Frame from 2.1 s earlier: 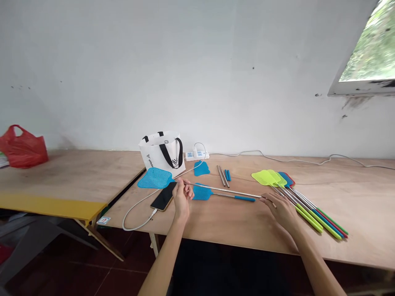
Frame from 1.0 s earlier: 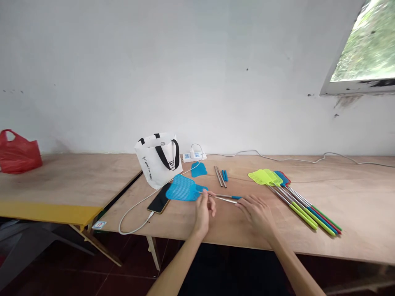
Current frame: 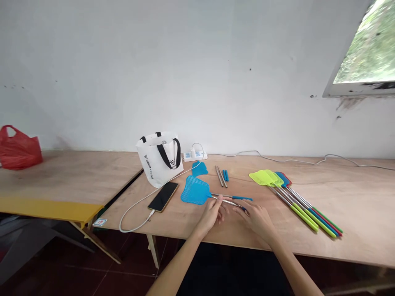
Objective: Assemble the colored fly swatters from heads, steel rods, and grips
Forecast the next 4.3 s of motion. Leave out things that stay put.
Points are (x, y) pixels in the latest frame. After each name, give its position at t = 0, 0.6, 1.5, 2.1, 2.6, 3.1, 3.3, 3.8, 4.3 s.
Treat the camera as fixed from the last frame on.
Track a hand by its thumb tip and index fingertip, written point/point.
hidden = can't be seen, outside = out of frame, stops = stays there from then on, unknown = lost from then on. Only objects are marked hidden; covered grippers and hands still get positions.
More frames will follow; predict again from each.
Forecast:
blue fly swatter: (221, 196) (221, 196) (225, 187) (220, 200) (215, 195) (211, 189) (209, 193) (216, 202) (214, 201)
left hand: (224, 195)/(232, 202) (231, 208)/(230, 221) (230, 208)/(231, 216) (220, 194)/(227, 200) (211, 188)/(217, 196) (163, 176)/(169, 183) (159, 179)/(168, 187) (225, 199)/(233, 204) (229, 202)/(226, 205)
right hand: (236, 207)/(232, 203) (238, 208)/(232, 203) (250, 198)/(248, 200) (230, 209)/(227, 208) (236, 206)/(235, 208) (268, 200)/(266, 200) (266, 201)/(263, 200) (233, 210)/(228, 210) (230, 212)/(224, 206)

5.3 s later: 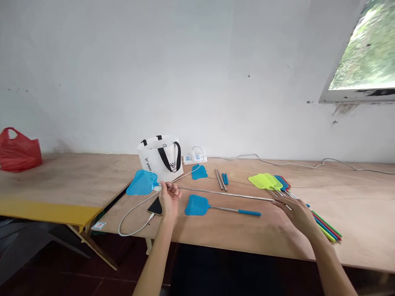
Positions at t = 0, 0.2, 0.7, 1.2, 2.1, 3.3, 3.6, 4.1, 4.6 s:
blue fly swatter: (213, 192) (216, 194) (223, 203) (216, 200) (222, 206) (221, 207) (220, 202) (218, 196) (218, 196)
left hand: (163, 178)/(171, 185) (187, 183)/(194, 189) (231, 204)/(235, 200) (210, 191)/(216, 198) (228, 203)/(236, 204) (229, 216)/(231, 219) (217, 211)/(222, 209) (216, 208)/(219, 205) (214, 208)/(217, 198)
right hand: (275, 203)/(272, 201) (261, 204)/(258, 204) (237, 208)/(231, 209) (238, 208)/(236, 212) (233, 210)/(231, 214) (238, 214)/(237, 215) (239, 211)/(234, 209) (245, 211)/(235, 200) (245, 210)/(239, 200)

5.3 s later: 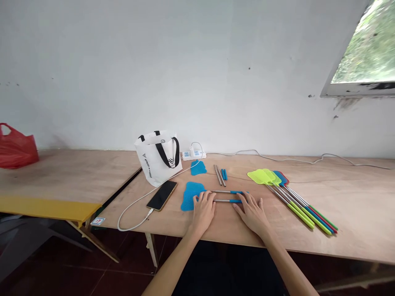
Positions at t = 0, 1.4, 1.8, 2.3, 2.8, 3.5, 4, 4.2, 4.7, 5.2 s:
blue fly swatter: (216, 201) (216, 201) (216, 201) (216, 201) (217, 197) (268, 190) stops
blue fly swatter: (216, 192) (216, 192) (216, 192) (215, 195) (218, 192) (273, 189) stops
left hand: (214, 202)/(217, 196) (223, 209)/(222, 212) (223, 209)/(222, 212) (224, 209)/(223, 212) (224, 210)/(223, 213) (224, 210)/(223, 214) (224, 210)/(225, 207) (224, 209)/(225, 206) (224, 209)/(225, 205) (209, 182)/(208, 176)
right hand: (236, 204)/(237, 195) (234, 207)/(230, 208) (234, 208)/(230, 207) (231, 208)/(230, 204) (238, 202)/(233, 202) (276, 199)/(275, 196) (231, 209)/(225, 202) (231, 209)/(226, 202) (231, 209)/(226, 202) (226, 190)/(225, 186)

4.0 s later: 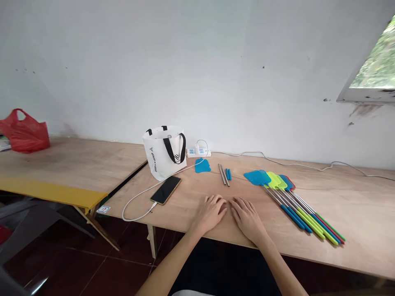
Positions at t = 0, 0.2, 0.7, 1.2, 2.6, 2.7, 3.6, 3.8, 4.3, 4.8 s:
stack of blue swatter heads: (202, 166) (202, 166) (202, 166) (202, 166) (203, 173) (206, 184) (193, 194) (193, 195) (190, 197) (190, 197)
steel rod: (225, 175) (225, 175) (225, 175) (225, 175) (224, 173) (224, 174) (225, 197) (223, 197) (226, 200) (229, 205)
steel rod: (222, 174) (222, 174) (222, 174) (222, 174) (222, 174) (221, 173) (224, 198) (222, 198) (224, 201) (231, 208)
blue grip: (227, 174) (227, 174) (227, 174) (227, 174) (229, 174) (229, 175) (238, 197) (235, 197) (236, 196) (240, 196)
blue grip: (230, 174) (230, 174) (230, 174) (230, 174) (232, 173) (231, 175) (240, 196) (237, 195) (239, 196) (243, 194)
left hand: (226, 209)/(227, 206) (227, 209)/(228, 206) (226, 209)/(228, 205) (213, 180)/(211, 175) (213, 181)/(211, 177) (215, 192)/(214, 188) (202, 202)/(204, 198) (204, 200)/(208, 192) (226, 212)/(233, 205) (221, 206)/(222, 205)
right hand: (233, 210)/(228, 202) (234, 210)/(229, 202) (234, 210)/(229, 202) (230, 190)/(228, 186) (227, 181)/(225, 179) (226, 181)/(225, 179) (233, 212)/(232, 201) (227, 210)/(229, 199) (235, 214)/(230, 203) (240, 207)/(236, 201)

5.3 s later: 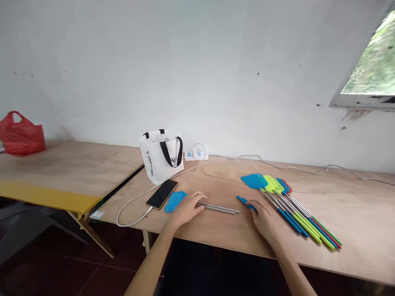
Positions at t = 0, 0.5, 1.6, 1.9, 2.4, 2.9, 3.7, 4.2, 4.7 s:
stack of blue swatter heads: (176, 201) (183, 196) stops
blue grip: (247, 205) (246, 204) (246, 206) (247, 205) (247, 205) (248, 205) (245, 207) (239, 211) (238, 211)
blue grip: (246, 201) (247, 203) (252, 203) stops
left hand: (202, 209)/(208, 202) (192, 202)/(194, 195) (198, 201)/(203, 198) (192, 197)/(196, 192) (196, 200)/(196, 193) (217, 210)/(218, 210) (215, 207)/(218, 207) (217, 210)/(216, 212) (217, 211)/(216, 209)
right hand: (254, 210)/(245, 203) (252, 210)/(247, 202) (252, 208)/(248, 205) (252, 209)/(247, 205) (252, 208)/(247, 205) (252, 207)/(249, 205) (248, 208)/(245, 206) (243, 212)/(238, 210) (241, 213)/(235, 213)

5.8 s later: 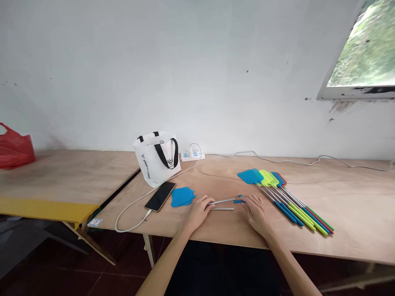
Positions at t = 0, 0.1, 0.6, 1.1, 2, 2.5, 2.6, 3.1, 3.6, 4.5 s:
steel rod: (218, 201) (218, 201) (220, 202) (219, 206) (215, 203) (209, 209) (209, 209) (209, 209) hidden hidden
steel rod: (217, 209) (217, 209) (217, 209) (217, 209) (217, 209) (226, 233) (224, 224) (218, 212) (216, 204) (215, 206)
blue grip: (240, 201) (240, 201) (241, 201) (235, 207) (229, 204) (230, 208) stops
blue grip: (242, 197) (242, 197) (242, 197) (242, 197) (242, 197) (242, 197) (242, 197) (246, 199) (235, 203) (226, 207)
left hand: (214, 204)/(216, 206) (214, 204)/(216, 206) (215, 204)/(217, 206) (216, 206)/(220, 206) (216, 207)/(216, 206) (225, 232)/(219, 221) (225, 226)/(219, 218) (219, 211)/(216, 212) (217, 205)/(215, 208) (214, 208)/(219, 208)
right hand: (244, 204)/(236, 202) (244, 204)/(237, 201) (244, 203)/(238, 200) (239, 208)/(230, 205) (245, 207)/(232, 199) (245, 203)/(241, 196) (245, 204)/(242, 196) (250, 202)/(247, 201) (243, 205)/(239, 206) (233, 210)/(228, 206)

